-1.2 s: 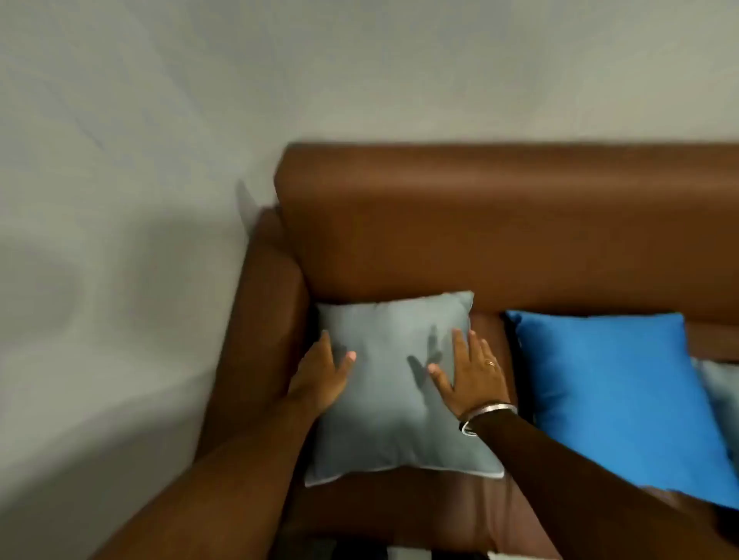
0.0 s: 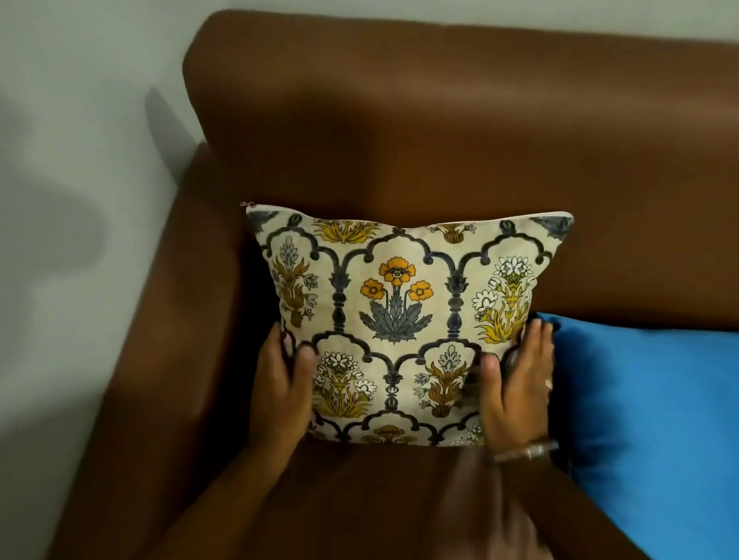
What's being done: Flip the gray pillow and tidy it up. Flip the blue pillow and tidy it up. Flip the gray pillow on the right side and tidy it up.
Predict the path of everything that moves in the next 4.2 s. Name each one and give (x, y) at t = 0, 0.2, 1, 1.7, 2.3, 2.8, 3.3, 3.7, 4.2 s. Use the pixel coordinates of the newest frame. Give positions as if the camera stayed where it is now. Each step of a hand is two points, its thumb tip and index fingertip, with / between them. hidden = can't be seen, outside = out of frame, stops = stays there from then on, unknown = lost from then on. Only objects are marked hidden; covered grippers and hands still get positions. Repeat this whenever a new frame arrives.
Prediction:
gray and cream floral pillow: (401, 330) (403, 337) (339, 322) stops
blue pillow with fan pattern: (658, 433) (658, 433) (658, 433) outside (696, 363) (691, 358) (726, 360) stops
left hand: (315, 350)/(297, 321) (386, 377)/(385, 316) (559, 436)/(545, 368) (648, 376)/(659, 406) (681, 411)/(630, 346) (671, 300)/(638, 237) outside outside outside
right hand: (483, 355)/(526, 315) (404, 379)/(405, 312) (726, 447)/outside outside outside outside outside outside outside

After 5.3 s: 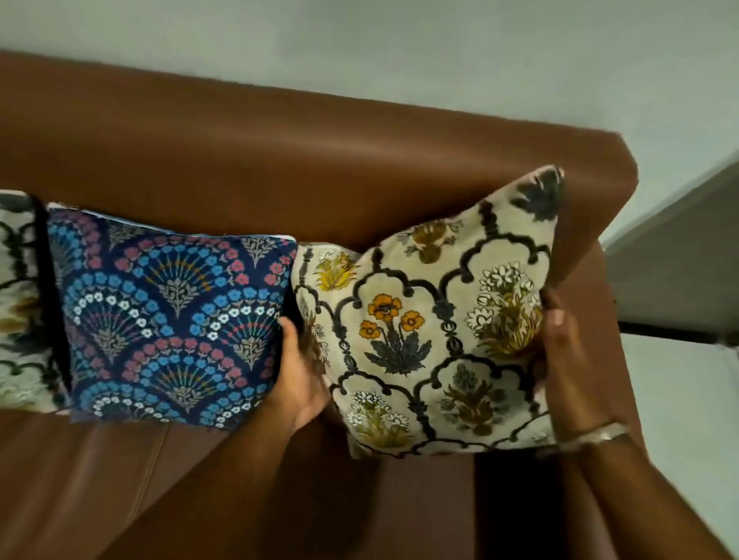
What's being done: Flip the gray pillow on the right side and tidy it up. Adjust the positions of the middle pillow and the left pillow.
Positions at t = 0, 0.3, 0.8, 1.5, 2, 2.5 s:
gray and cream floral pillow: (23, 312) (23, 312) (23, 312) (23, 312) (23, 312) (97, 309)
blue pillow with fan pattern: (171, 321) (171, 321) (171, 321) (159, 287) (181, 290) (181, 290)
gray and cream floral pillow: (430, 337) (429, 319) (482, 342) (482, 342) (482, 342) hidden
left hand: (288, 312)/(342, 317) (311, 319)/(363, 313) (48, 336)/(70, 339) (28, 308)/(133, 316) outside outside
right hand: (550, 309)/(536, 282) (511, 274)/(518, 244) (279, 366)/(272, 334) (169, 269)/(176, 224) outside/(21, 309) outside

